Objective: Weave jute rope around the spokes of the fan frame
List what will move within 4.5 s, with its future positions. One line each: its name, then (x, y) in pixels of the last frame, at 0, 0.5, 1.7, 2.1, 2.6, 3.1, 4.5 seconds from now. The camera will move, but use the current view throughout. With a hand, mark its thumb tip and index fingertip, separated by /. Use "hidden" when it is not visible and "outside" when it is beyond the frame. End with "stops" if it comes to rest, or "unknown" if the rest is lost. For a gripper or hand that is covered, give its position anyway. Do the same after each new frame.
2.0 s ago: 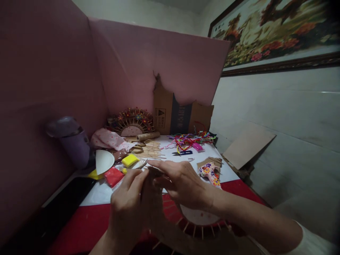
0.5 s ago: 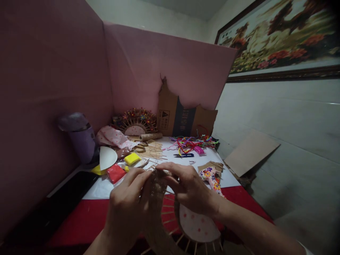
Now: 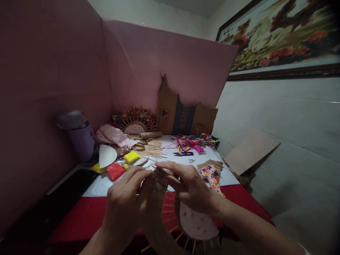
jute-woven fan frame with pink dotted center: (178, 218) (180, 221) (179, 213) (174, 205) (170, 197) (168, 194) (176, 201)
dark blue thread snips: (184, 154) (184, 154) (184, 154) (184, 154) (179, 152) (176, 149) (173, 147)
left hand: (151, 178)/(155, 174) (155, 172)/(154, 166) (160, 163)/(156, 167) (159, 162)/(155, 167) (157, 157)/(153, 162) (155, 155)/(152, 160) (165, 159)/(166, 157)
right hand: (168, 179)/(157, 165) (170, 179)/(163, 162) (166, 169)/(164, 160) (168, 161)/(167, 157) (184, 153)/(181, 152) (179, 151)/(180, 156) (170, 159)/(168, 155)

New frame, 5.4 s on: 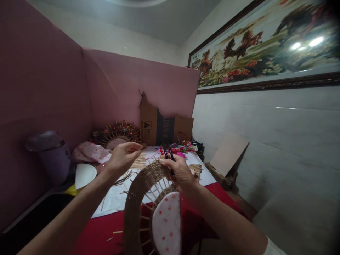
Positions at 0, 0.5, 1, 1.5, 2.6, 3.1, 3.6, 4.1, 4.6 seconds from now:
jute-woven fan frame with pink dotted center: (153, 211) (150, 186) (141, 190) (136, 178) (138, 185) (137, 187) (137, 189) (135, 187) (135, 186)
dark blue thread snips: (168, 152) (166, 153) (185, 155) (184, 184) (185, 179) (183, 177) (175, 172) (165, 173) (157, 175)
left hand: (146, 152)/(145, 150) (156, 191)/(160, 188) (161, 214)/(169, 221) (160, 191)/(162, 187) (166, 200)/(164, 198) (165, 204)/(162, 200) (168, 206)/(165, 197) (166, 202)/(163, 193) (166, 200)/(162, 196)
right hand: (161, 160)/(162, 160) (158, 161)/(159, 159) (179, 156)/(180, 157) (175, 184)/(176, 187) (178, 186)/(178, 190) (176, 182)/(179, 188) (165, 181)/(165, 183) (160, 180)/(161, 187) (155, 183)/(155, 188)

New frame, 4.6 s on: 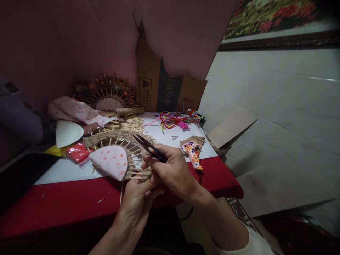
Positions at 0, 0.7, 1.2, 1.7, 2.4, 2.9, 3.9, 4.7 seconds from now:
dark blue thread snips: (151, 149) (181, 156) (170, 195) (164, 186) (168, 183) (173, 183) (168, 177) (176, 160)
left hand: (161, 175)/(156, 168) (155, 173)/(152, 171) (153, 172)/(150, 171) (155, 174)/(153, 173) (155, 175)/(151, 169) (154, 177)/(150, 165) (155, 176)/(150, 162) (153, 176)/(147, 164)
right hand: (148, 157)/(148, 162) (176, 157)/(178, 157) (172, 192)/(165, 204) (169, 185)/(164, 194) (170, 185)/(164, 190) (169, 186)/(165, 187) (169, 179)/(162, 184) (174, 162)/(168, 160)

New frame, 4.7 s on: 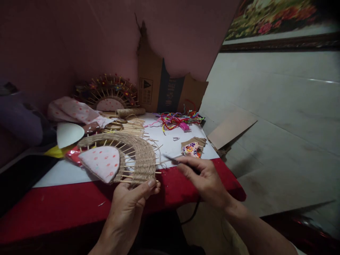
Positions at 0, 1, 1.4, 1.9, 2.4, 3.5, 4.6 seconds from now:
dark blue thread snips: (180, 162) (168, 161) stops
left hand: (156, 179)/(150, 166) (151, 174)/(154, 172) (150, 176)/(154, 172) (151, 175)/(154, 173) (152, 177)/(154, 174) (152, 183)/(149, 176) (154, 179)/(149, 172)
right hand: (178, 164)/(171, 163) (161, 183)/(158, 180) (159, 180)/(156, 184) (160, 179)/(158, 184) (159, 176)/(155, 179) (169, 173)/(164, 173) (193, 155)/(197, 149)

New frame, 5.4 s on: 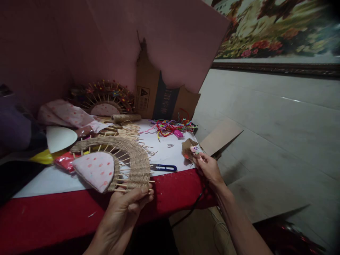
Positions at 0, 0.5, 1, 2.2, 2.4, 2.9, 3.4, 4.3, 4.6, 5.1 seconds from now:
floral hot glue gun: (198, 153) (188, 154) (205, 150) (179, 185) (180, 185) (179, 186) (179, 187) (180, 188) (180, 188) (207, 162)
left hand: (149, 186)/(145, 182) (150, 186)/(146, 181) (151, 186)/(147, 180) (153, 189)/(148, 172) (153, 190)/(150, 173) (153, 189)/(147, 170) (154, 188)/(147, 169) (153, 190)/(147, 170) (153, 189)/(147, 170) (153, 189)/(146, 172)
right hand: (194, 156)/(192, 154) (191, 162)/(189, 155) (205, 153)/(199, 151) (184, 200)/(177, 197) (185, 200)/(182, 200) (183, 200)/(180, 202) (184, 203)/(183, 206) (182, 203)/(180, 203) (183, 204)/(178, 201) (202, 173)/(194, 173)

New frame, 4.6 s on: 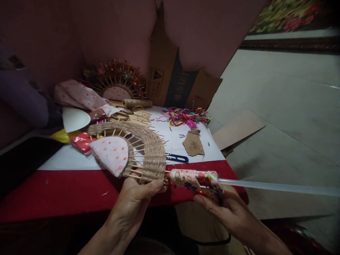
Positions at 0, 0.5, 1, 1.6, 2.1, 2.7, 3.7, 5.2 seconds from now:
floral hot glue gun: (195, 181) (232, 158) (199, 142) stops
left hand: (166, 179)/(159, 158) (166, 179)/(158, 160) (167, 177)/(159, 164) (166, 176)/(160, 165) (165, 177)/(162, 167) (165, 178)/(163, 163) (163, 175)/(161, 161) (163, 176)/(161, 164)
right hand: (197, 198)/(191, 193) (223, 169)/(212, 167) (202, 148)/(199, 139) (181, 180)/(178, 176) (170, 180)/(164, 177) (173, 174)/(166, 176) (174, 174)/(167, 171) (179, 184)/(169, 174)

